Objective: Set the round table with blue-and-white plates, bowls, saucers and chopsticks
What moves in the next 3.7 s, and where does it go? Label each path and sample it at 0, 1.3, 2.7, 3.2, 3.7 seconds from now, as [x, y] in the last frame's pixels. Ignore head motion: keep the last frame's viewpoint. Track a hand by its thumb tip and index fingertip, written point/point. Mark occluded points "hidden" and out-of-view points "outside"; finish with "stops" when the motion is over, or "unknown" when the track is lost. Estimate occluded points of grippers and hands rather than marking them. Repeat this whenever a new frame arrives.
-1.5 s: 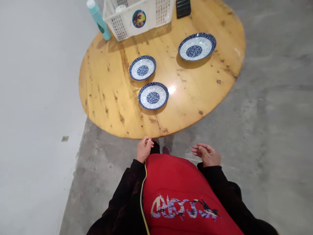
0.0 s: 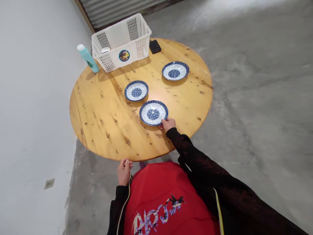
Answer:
blue-and-white plate: [136, 91] [136, 91] [136, 91] [131, 92] [125, 94]
left hand: [129, 159]/[130, 161] [127, 159]/[128, 161] [113, 156]/[116, 157] stops
right hand: [160, 121]/[161, 121] [182, 139]/[183, 142] unknown

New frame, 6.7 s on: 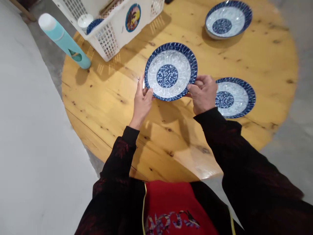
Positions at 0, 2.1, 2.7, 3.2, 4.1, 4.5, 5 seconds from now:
blue-and-white plate: [170, 72] [153, 132] [150, 133] [150, 133] [149, 135] [149, 133] [153, 133]
right hand: [186, 86]/[191, 81] [165, 147]/[168, 143] [162, 147]/[165, 142] [162, 146]/[165, 142] [161, 162]/[166, 159] [158, 146]/[161, 144] [160, 145]/[162, 143]

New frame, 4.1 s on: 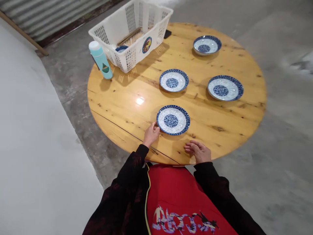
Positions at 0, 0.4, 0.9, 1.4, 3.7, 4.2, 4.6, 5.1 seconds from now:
blue-and-white plate: [174, 81] [174, 81] [174, 81] [174, 81] [127, 102] [122, 98] stops
left hand: [159, 128]/[159, 123] [159, 123]/[161, 120] [163, 122]/[163, 121] [153, 115]/[151, 114] unknown
right hand: [189, 142]/[191, 142] [183, 127]/[184, 129] [185, 126]/[184, 128] [203, 113]/[204, 115] [132, 109]/[132, 110] [126, 106]/[127, 108] [125, 106]/[128, 109] [129, 118]/[132, 120]

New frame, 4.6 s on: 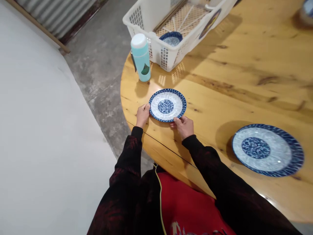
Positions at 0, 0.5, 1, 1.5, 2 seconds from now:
right hand: [172, 117]/[175, 119] [181, 136]/[181, 135] [188, 153]/[186, 152] [204, 160]/[203, 157] [214, 169]/[213, 166]

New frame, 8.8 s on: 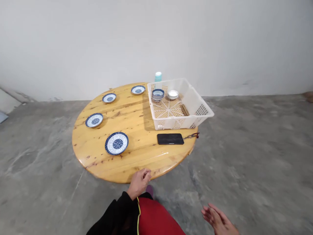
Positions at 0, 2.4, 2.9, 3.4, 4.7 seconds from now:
stack of blue-and-white bowls: [157, 95] hidden [136, 180] [131, 160] [124, 116]

